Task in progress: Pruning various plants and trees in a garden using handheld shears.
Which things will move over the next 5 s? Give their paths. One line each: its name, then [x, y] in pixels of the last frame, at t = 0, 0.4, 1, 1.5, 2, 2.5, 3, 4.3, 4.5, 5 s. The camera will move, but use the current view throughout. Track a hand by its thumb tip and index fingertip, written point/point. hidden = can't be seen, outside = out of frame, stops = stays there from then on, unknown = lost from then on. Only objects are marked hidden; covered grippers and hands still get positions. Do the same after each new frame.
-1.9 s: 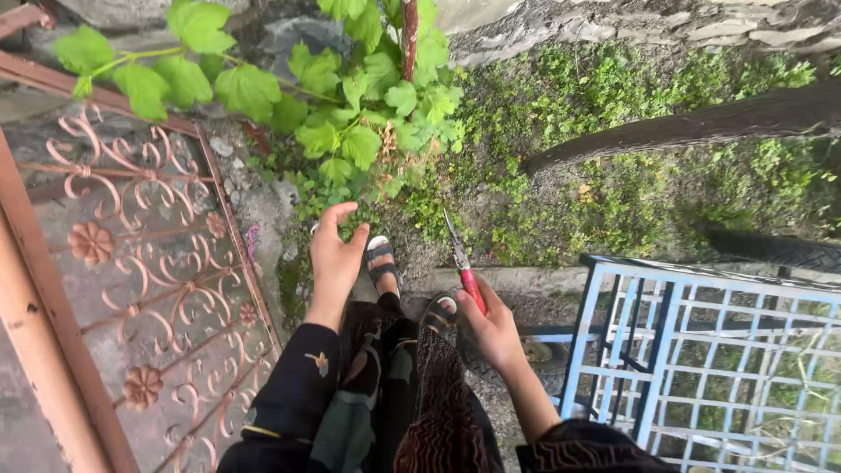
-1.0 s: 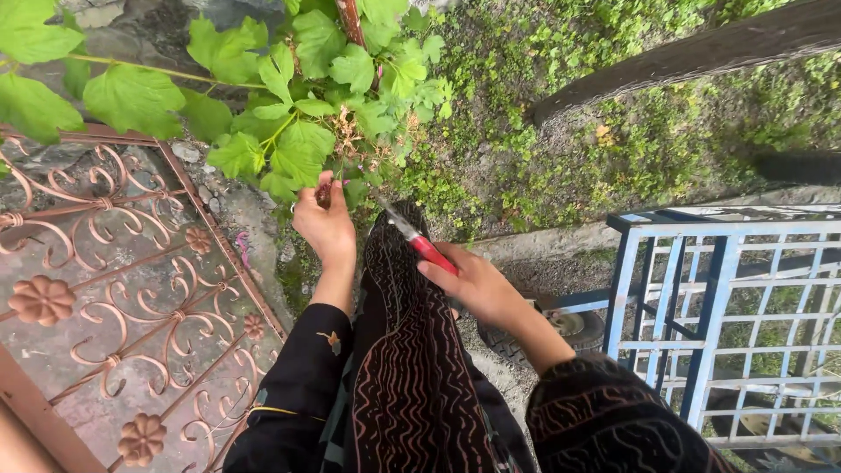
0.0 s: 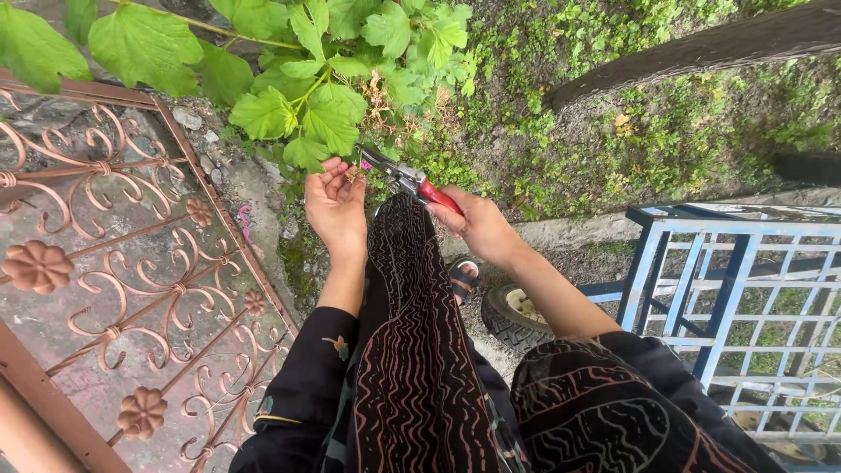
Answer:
red-handled pruning shears: [420, 187] [422, 186] [431, 206] [462, 248] [451, 214] [412, 162] [398, 150] [487, 176] [477, 180] [494, 209]
left hand: [363, 180]/[337, 162] [361, 179]/[337, 159] [371, 181]/[352, 165] [382, 229]/[378, 187] [363, 114]/[334, 89] [340, 124]/[329, 115] [335, 134]/[318, 118] [436, 139]/[441, 106] [412, 143]/[409, 135] [396, 149]/[377, 125]
right hand: [432, 210]/[432, 200] [431, 207]/[435, 198] [432, 227]/[432, 237] [462, 275]/[466, 261] [455, 244]/[458, 223] [427, 178]/[444, 182] [414, 173]/[429, 166] [484, 198]/[485, 195] [477, 204]/[479, 199] [493, 232]/[492, 222]

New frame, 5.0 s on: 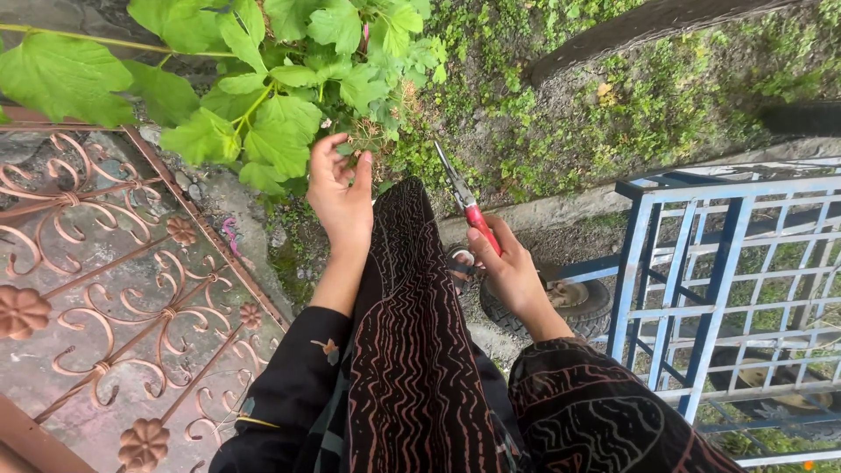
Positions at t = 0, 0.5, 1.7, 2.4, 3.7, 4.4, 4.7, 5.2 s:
red-handled pruning shears: [469, 208] [456, 222] [405, 198] [390, 185] [374, 186] [376, 184] [391, 208] [442, 209]
left hand: [365, 157]/[344, 135] [359, 163]/[333, 136] [310, 155]/[314, 169] [313, 162]/[307, 157] [318, 146]/[284, 140] [285, 185]/[287, 172] [299, 199]/[299, 192] [390, 205]/[395, 192]
right hand: [469, 232]/[470, 221] [455, 246]/[455, 227] [419, 213]/[416, 215] [402, 209]/[412, 215] [385, 207]/[395, 206] [384, 204]/[391, 198] [402, 228]/[409, 227] [440, 233]/[440, 228]

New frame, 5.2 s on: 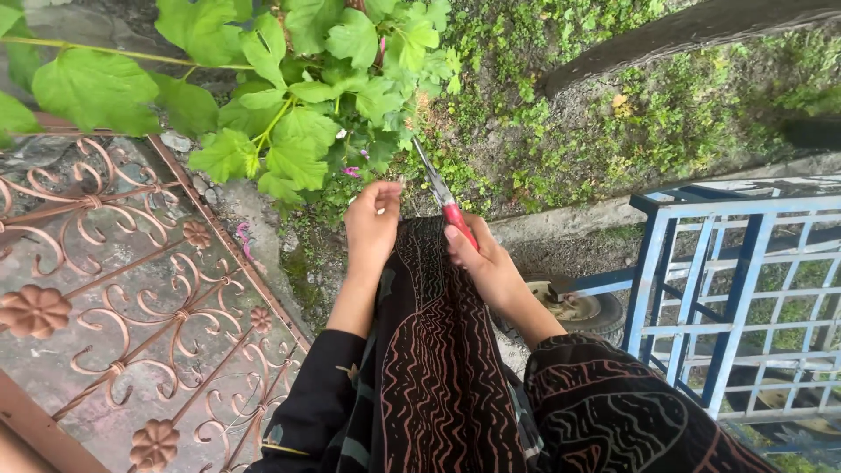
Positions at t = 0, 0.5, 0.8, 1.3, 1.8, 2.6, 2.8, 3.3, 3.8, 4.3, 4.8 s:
red-handled pruning shears: [448, 204] [416, 151] [419, 158] [413, 136] [400, 157] [398, 129] [408, 131] [436, 183] [375, 149] [414, 123] [356, 77]
left hand: [397, 200]/[401, 188] [373, 234]/[378, 225] [363, 236]/[368, 226] [367, 233]/[372, 224] [364, 233]/[370, 224] [364, 233]/[369, 224] [362, 231]/[368, 221] [361, 178]/[365, 141] [330, 94]/[273, 41] [395, 106]/[390, 72] [375, 121]/[365, 91]
right hand: [445, 227]/[446, 222] [417, 167]/[412, 185] [416, 176]/[413, 195] [412, 158]/[429, 171] [397, 180]/[404, 194] [390, 154]/[409, 166] [404, 156]/[413, 166] [433, 213]/[438, 204] [391, 176]/[372, 178] [429, 147]/[424, 147] [359, 89]/[394, 108]

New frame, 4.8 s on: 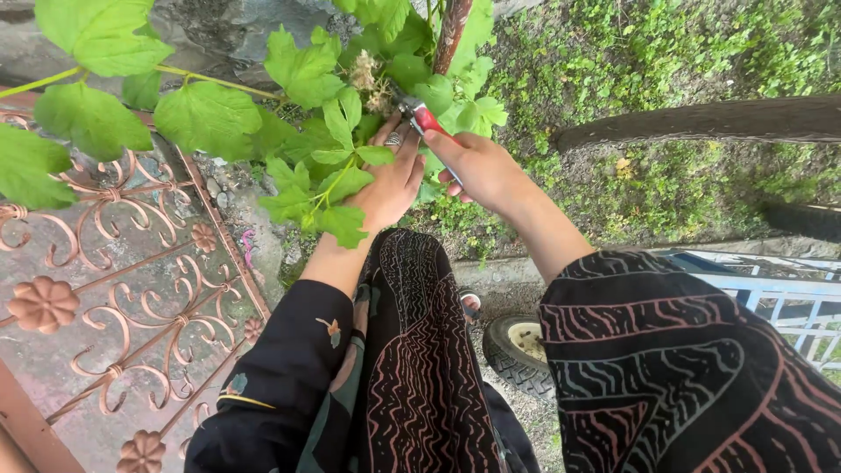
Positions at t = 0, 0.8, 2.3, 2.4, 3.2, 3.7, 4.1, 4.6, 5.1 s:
red-handled pruning shears: [422, 118] [425, 103] [386, 199] [396, 195] [406, 161] [398, 151] [389, 169] [387, 149] [372, 145]
long leafy shrub branch: [187, 74] [187, 74] [187, 74] [187, 74] [185, 72] [215, 194] [211, 202] [214, 203] [220, 218]
left hand: [424, 158]/[418, 128] [393, 118]/[388, 103] [322, 163]/[327, 154] [331, 155]/[331, 144] [305, 98]/[298, 96] [293, 159]/[301, 168] [283, 165]/[300, 171] [280, 170]/[306, 166] [294, 175]/[312, 174]
right hand: [428, 132]/[446, 151] [430, 117]/[444, 138] [403, 207]/[433, 208] [416, 206]/[443, 210] [413, 182]/[422, 190] [395, 170]/[406, 179] [385, 183]/[401, 196] [385, 168]/[405, 169] [387, 157]/[404, 139]

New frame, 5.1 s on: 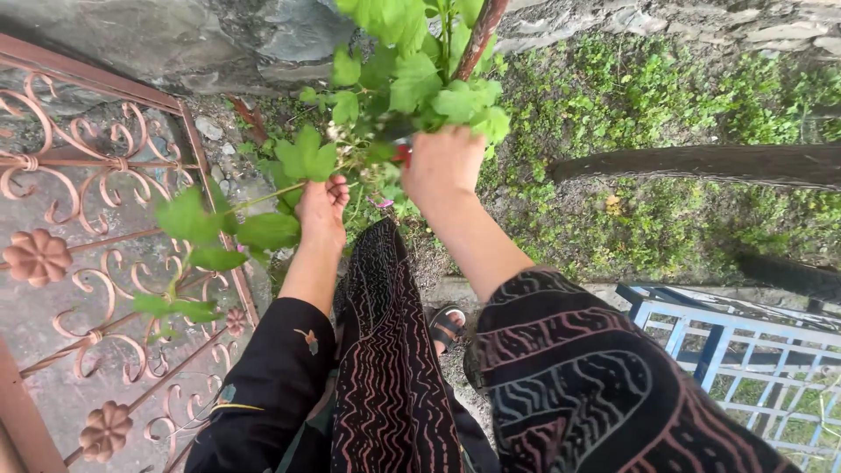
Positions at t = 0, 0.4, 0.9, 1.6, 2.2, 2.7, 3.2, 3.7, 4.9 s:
red-handled pruning shears: [401, 152] [401, 148] [455, 183] [442, 216] [469, 240] [476, 278] [510, 289] [528, 307] [412, 220]
long leafy shrub branch: [247, 204] [255, 212] [254, 49] stops
dried flower cluster: [342, 137] [342, 137] [342, 137] [342, 137] [399, 73] [357, 39] hidden hidden hidden
left hand: [315, 171]/[333, 172] [324, 178]/[350, 185] [348, 129]/[344, 109] [299, 237]/[298, 216] [387, 88]/[375, 58] [324, 43]/[344, 28] [183, 152]/[172, 119] [358, 178]/[367, 158] [371, 190]/[351, 186]
right hand: [415, 165]/[433, 150] [412, 161]/[429, 152] [458, 208]/[476, 180] [439, 246]/[450, 225] [475, 270]/[481, 242] [479, 305]/[482, 280] [513, 321]/[525, 297] [528, 334]/[526, 315] [409, 245]/[418, 232]

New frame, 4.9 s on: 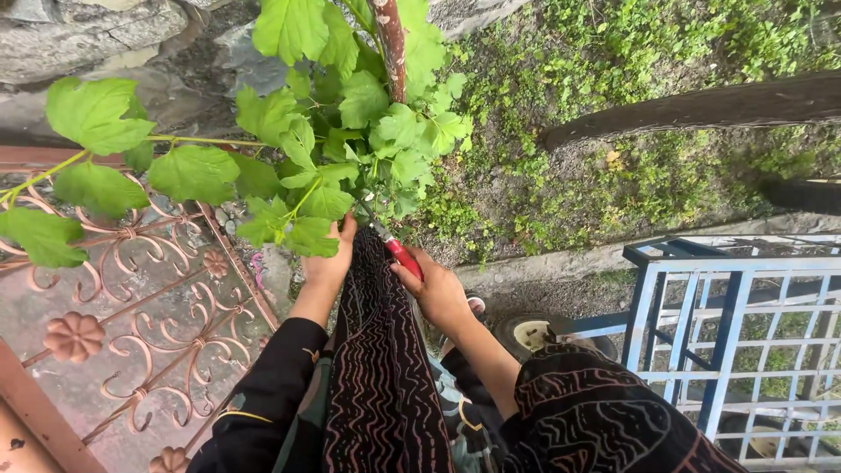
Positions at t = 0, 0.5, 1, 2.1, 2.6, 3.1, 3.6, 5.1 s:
red-handled pruning shears: [392, 243] [417, 255] [546, 365] outside outside outside hidden hidden
left hand: [353, 218]/[336, 218] [369, 223]/[361, 223] [414, 273]/[418, 246] [665, 265]/[670, 243] [726, 225]/[738, 214] [523, 109]/[540, 101] [450, 80]/[465, 74] [526, 107]/[540, 102]
right hand: [392, 269]/[402, 251] [413, 276]/[424, 269] [545, 402]/[536, 377] outside outside unknown

